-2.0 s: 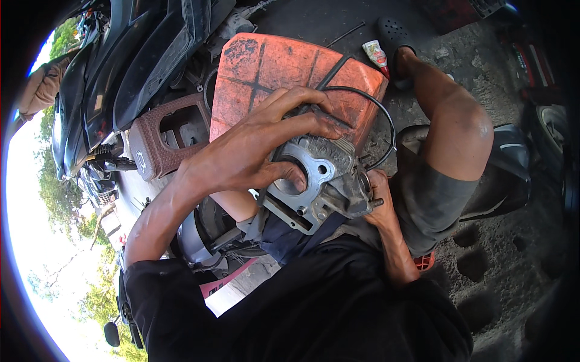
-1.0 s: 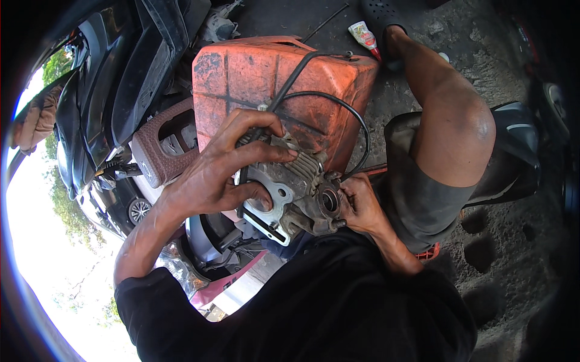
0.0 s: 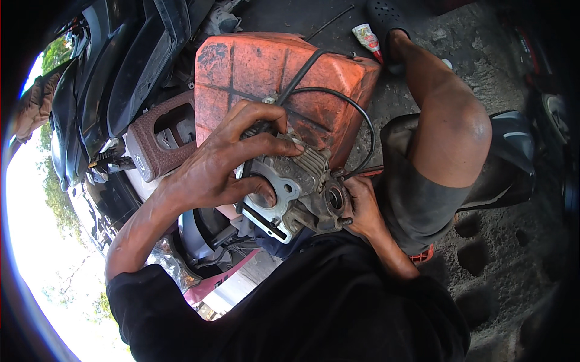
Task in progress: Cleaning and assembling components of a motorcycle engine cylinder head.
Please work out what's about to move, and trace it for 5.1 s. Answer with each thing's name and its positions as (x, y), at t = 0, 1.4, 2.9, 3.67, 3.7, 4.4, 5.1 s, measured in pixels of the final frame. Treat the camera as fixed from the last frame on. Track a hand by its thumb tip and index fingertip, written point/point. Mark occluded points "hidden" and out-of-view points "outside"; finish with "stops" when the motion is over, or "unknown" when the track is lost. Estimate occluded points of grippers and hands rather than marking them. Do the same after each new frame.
metal engine cylinder head with black hoses: (290, 183) (301, 168) (301, 155) (308, 142) (309, 142) (303, 148) (291, 183)
left hand: (272, 206)/(295, 152) (276, 233)/(280, 131) (286, 182)/(295, 99) (297, 164)/(309, 99) (297, 166)/(309, 100) (288, 177)/(300, 104) (273, 198)/(280, 138)
right hand: (332, 185)/(337, 190) (357, 185)/(353, 167) (357, 172)/(361, 169) (352, 163)/(359, 146) (353, 162)/(359, 145) (348, 159)/(357, 160) (342, 187)/(346, 188)

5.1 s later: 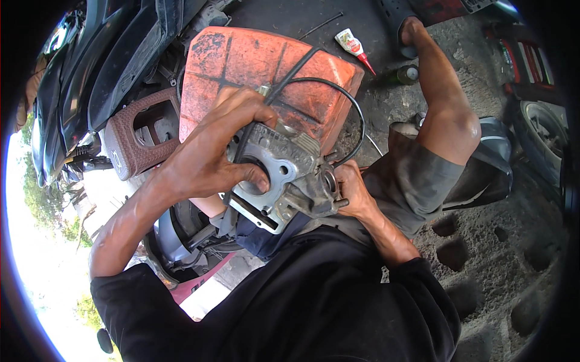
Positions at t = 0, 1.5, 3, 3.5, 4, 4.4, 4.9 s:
metal engine cylinder head with black hoses: (276, 175) (276, 177) (281, 161) (293, 150) (312, 140) (313, 138) (301, 144)
left hand: (261, 187)/(273, 124) (262, 191)/(267, 128) (267, 176)/(270, 116) (286, 215)/(249, 117) (293, 210)/(258, 120) stops
right hand: (325, 182)/(329, 183) (322, 181)/(328, 186) (329, 178)/(328, 177) (346, 163)/(343, 156) (353, 158)/(370, 122) (356, 156)/(373, 124) (348, 158)/(347, 144)

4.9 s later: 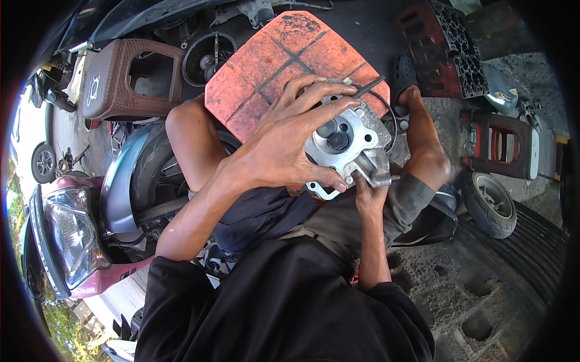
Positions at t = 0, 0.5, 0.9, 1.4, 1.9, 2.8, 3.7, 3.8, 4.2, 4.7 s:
metal engine cylinder head with black hoses: (341, 140) (340, 143) (330, 141) (320, 148) (332, 129) (330, 137) (328, 139) (333, 136) (337, 134) (340, 134)
left hand: (337, 188)/(354, 103) (336, 183)/(355, 99) (379, 114)/(370, 56) (405, 105)/(418, 101) (406, 210)/(420, 156) (394, 235)/(387, 191) (417, 221)/(391, 186) stops
right hand: (358, 169)/(358, 158) (358, 172)/(356, 165) (351, 175)/(353, 163) (347, 179)/(348, 167) (338, 187)/(339, 174) (328, 191)/(325, 185) (331, 205)/(323, 194) (334, 197)/(326, 185) (338, 187)/(331, 181) (333, 181)/(333, 175)

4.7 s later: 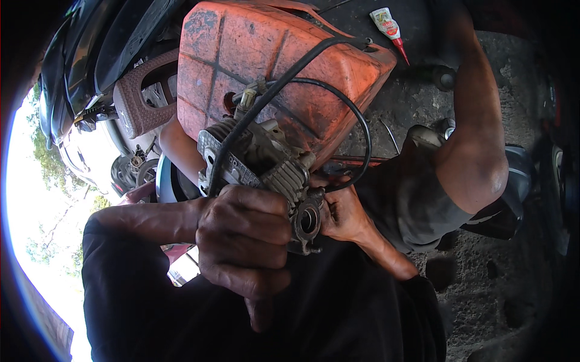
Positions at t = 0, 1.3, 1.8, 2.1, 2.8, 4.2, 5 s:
metal engine cylinder head with black hoses: (259, 172) (283, 164) (285, 160) (286, 156) (252, 179) stops
dark navy cloth rag: (249, 223) (249, 223) (249, 223) (249, 223) (249, 223) (279, 212) (266, 199)
left hand: (261, 331)/(279, 271) (162, 225)/(179, 212) (168, 222)/(187, 205) (174, 221)/(193, 206) (178, 220)/(198, 203) (286, 202)/(282, 196) (245, 184)/(244, 180)
right hand: (311, 193)/(302, 192) (362, 163)/(362, 143) (357, 162)/(360, 141) (359, 160)/(361, 140) (380, 212)/(401, 192) (290, 207)/(295, 183) (338, 216)/(343, 203)

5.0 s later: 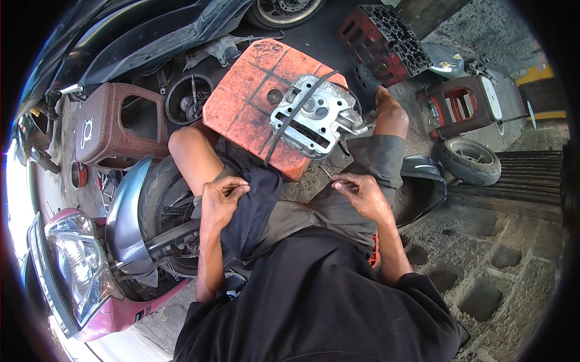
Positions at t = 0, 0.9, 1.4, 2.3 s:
small green bottle with pale cap: (365, 115) (365, 115) (363, 124) (353, 91)
left hand: (245, 186)/(244, 182) (255, 189)/(253, 181) (256, 186)/(254, 180) (256, 180)/(263, 176)
right hand: (338, 186)/(335, 181) (342, 159)/(349, 137) (371, 119)/(374, 115) (352, 86)/(364, 80)

